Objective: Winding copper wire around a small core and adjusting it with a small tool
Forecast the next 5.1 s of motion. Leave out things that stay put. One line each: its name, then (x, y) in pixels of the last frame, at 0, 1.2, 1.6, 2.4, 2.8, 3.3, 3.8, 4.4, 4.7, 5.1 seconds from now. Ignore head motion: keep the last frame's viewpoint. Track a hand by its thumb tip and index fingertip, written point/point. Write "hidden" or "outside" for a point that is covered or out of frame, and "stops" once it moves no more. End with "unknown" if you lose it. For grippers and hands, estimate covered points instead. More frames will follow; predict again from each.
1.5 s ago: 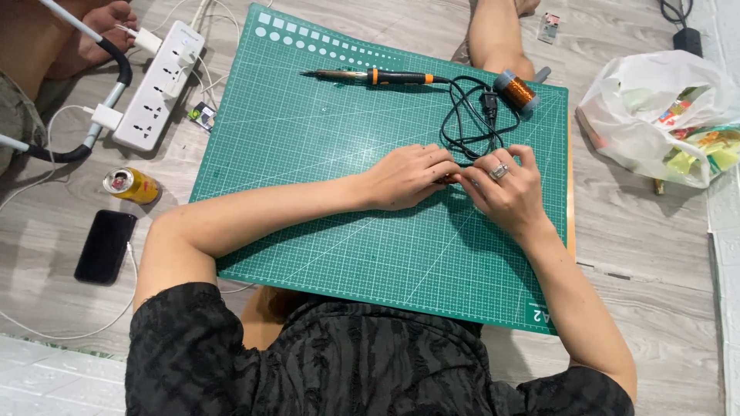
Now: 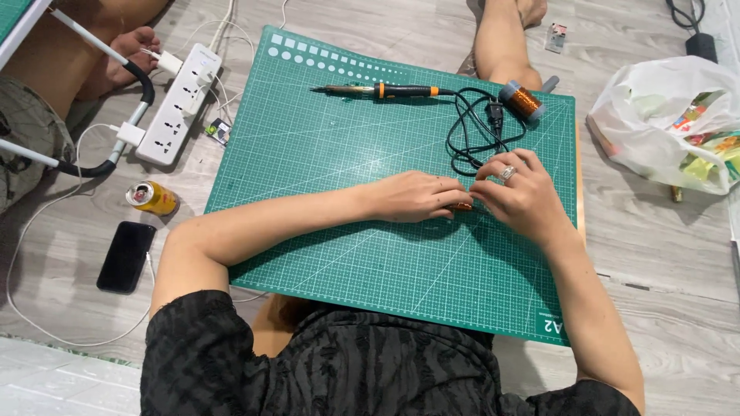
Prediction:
small tool wound with copper wire: (439, 200) (437, 188) (432, 182) (430, 185) (432, 181) (434, 186) (433, 182) (440, 187) stops
left hand: (453, 216)/(469, 198) (455, 199)/(450, 183) (458, 185)/(447, 177) (454, 181)/(442, 176) (456, 182)/(444, 170) (457, 189)/(447, 176) (458, 186)/(450, 176) (459, 193)/(454, 190) (458, 196)/(458, 189) (465, 205)/(465, 196)
right hand: (470, 186)/(476, 185) (462, 196)/(465, 187) (462, 186)/(462, 183) (459, 187)/(459, 184) (458, 186)/(459, 181) (461, 187)/(461, 180) (462, 184)/(462, 180) (473, 188)/(468, 188) (475, 182)/(473, 178) (479, 167)/(479, 160)

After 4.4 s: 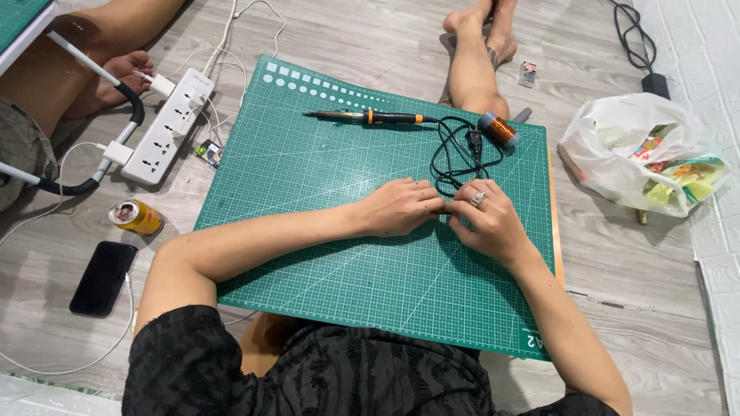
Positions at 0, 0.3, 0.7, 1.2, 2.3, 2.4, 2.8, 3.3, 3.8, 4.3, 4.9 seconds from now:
small tool wound with copper wire: (422, 206) (422, 204) (424, 206) (422, 210) (434, 230) stops
thin curly strand of copper wire: hidden hidden hidden hidden hidden hidden hidden hidden hidden (439, 195) (453, 181)
left hand: (440, 211)/(435, 208) (439, 214)/(439, 208) (445, 222)/(445, 214) (446, 236)/(447, 231) (432, 264)/(435, 260) (432, 265)/(436, 262) (433, 263)/(437, 258) (434, 255)/(440, 257) (434, 263)/(439, 258) stops
right hand: (453, 207)/(448, 207) (454, 201)/(452, 197) (458, 187)/(458, 180) (455, 187)/(452, 188) (443, 203)/(443, 162) (448, 193)/(442, 161) (488, 172)/(519, 133) (496, 189)/(536, 173) (449, 199)/(445, 184) (445, 192)/(444, 193) (466, 172)/(465, 176)

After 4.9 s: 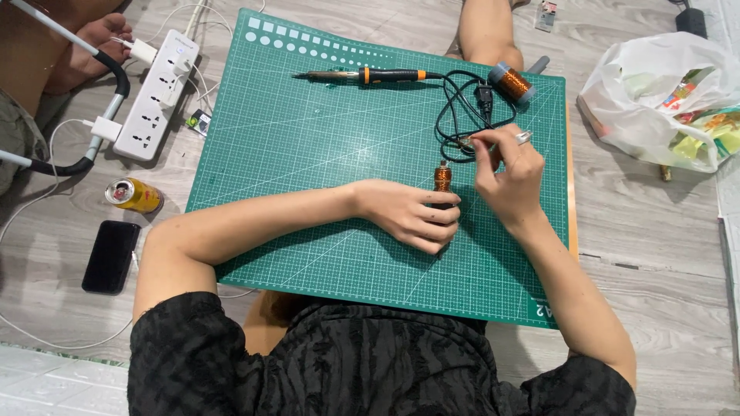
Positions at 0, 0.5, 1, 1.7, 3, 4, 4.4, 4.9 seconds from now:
small tool wound with copper wire: (442, 201) (441, 199) (443, 199) (440, 198) (421, 168) stops
thin curly strand of copper wire: (461, 146) (468, 141) (469, 143) (462, 143) (401, 124) (400, 121) stops
left hand: (439, 237)/(442, 233) (440, 235)/(443, 232) (442, 235)/(445, 230) (441, 235)/(446, 230) (447, 188)/(448, 181) (446, 189)/(447, 180) (446, 184)/(448, 176) (444, 182)/(443, 175)
right hand: (477, 134)/(475, 138) (492, 127)/(491, 130) (490, 132)/(489, 135) (491, 144)/(472, 140) (499, 137)/(489, 132) (473, 170)/(453, 161) (462, 181)/(465, 180) (474, 170)/(462, 174)

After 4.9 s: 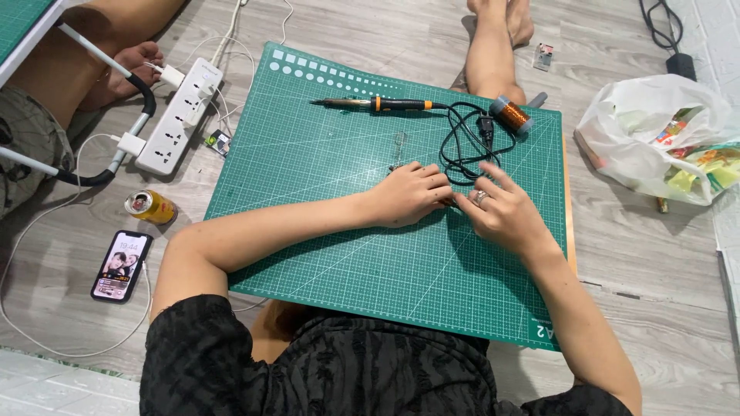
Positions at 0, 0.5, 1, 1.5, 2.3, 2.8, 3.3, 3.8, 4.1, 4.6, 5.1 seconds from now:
thin curly strand of copper wire: (399, 144) (398, 144) (388, 144) (377, 148) (381, 148) (402, 153) (395, 155) (384, 152) (383, 153) (391, 153) (402, 158)
left hand: (444, 202)/(444, 195) (445, 199)/(443, 193) (439, 195)/(439, 187) (438, 185)/(435, 180) (445, 186)/(444, 180) (446, 211)/(450, 206) (446, 208)/(444, 194) (443, 197)/(444, 181) (444, 188)/(447, 165) (445, 185)/(449, 169) (448, 203)/(450, 194)
right hand: (472, 191)/(461, 195) (472, 190)/(462, 190) (458, 191)/(453, 192) (455, 199)/(446, 194) (456, 200)/(444, 196) (459, 199)/(447, 190) (455, 191)/(457, 193) (448, 196)/(449, 197) (451, 194)/(444, 190) (453, 191)/(449, 190) (460, 194)/(456, 190)

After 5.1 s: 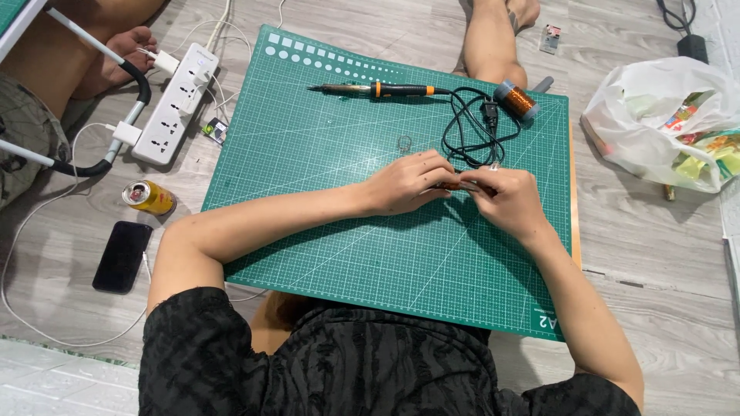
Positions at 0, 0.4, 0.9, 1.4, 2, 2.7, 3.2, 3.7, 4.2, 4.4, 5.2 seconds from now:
thin curly strand of copper wire: (405, 144) (414, 143) (427, 146) (429, 145) (419, 143) (403, 141) (414, 151) (423, 153) (418, 151) (415, 149) hidden
left hand: (452, 192)/(454, 182) (450, 204)/(450, 196) (449, 206)/(453, 197) (450, 199)/(453, 190) (444, 190)/(452, 175) (445, 169)/(440, 167) (448, 186)/(444, 182) (449, 207)/(450, 195) (450, 196)/(452, 174) (449, 189)/(449, 177) (447, 169)/(449, 159)
right hand: (465, 182)/(460, 178) (463, 188)/(470, 185) (470, 184)/(490, 186) (468, 180)/(493, 185) (460, 178)/(485, 189) (464, 181)/(461, 185) (464, 183)/(457, 181) (463, 176)/(468, 180) (457, 178)/(467, 187) (458, 178)/(462, 183) (457, 185)/(449, 174)

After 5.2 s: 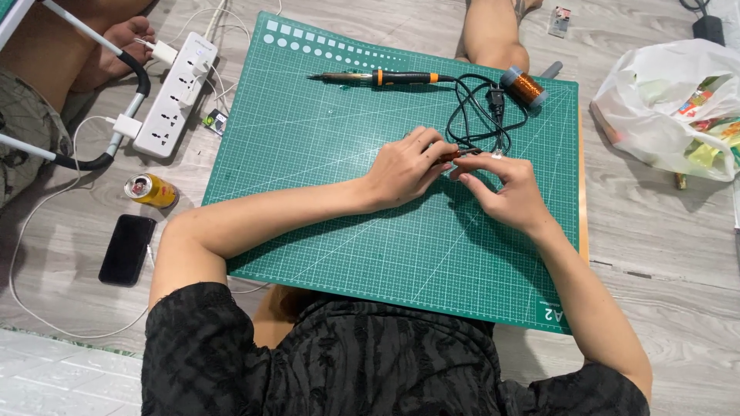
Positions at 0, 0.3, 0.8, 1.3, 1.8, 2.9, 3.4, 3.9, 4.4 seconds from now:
small tool wound with copper wire: (428, 161) (424, 154) (438, 181) (444, 192) stops
thin curly strand of copper wire: hidden hidden hidden (472, 146) (478, 146) (472, 149) (477, 150) (479, 148) (438, 125)
left hand: (451, 160)/(453, 150) (450, 154)/(449, 142) (460, 195)/(469, 182) (455, 217)/(455, 208) (456, 223)/(449, 214) (468, 153)/(472, 136) (472, 161)/(480, 141) (469, 151)/(475, 138) (457, 120)/(464, 114)
right hand: (461, 177)/(453, 166) (458, 175)/(452, 175) (480, 159)/(476, 160) (495, 154)/(488, 136) (497, 144)/(498, 143) (483, 153)/(477, 149) (488, 150)/(480, 146) (498, 148)/(491, 141) (495, 152)/(481, 147)

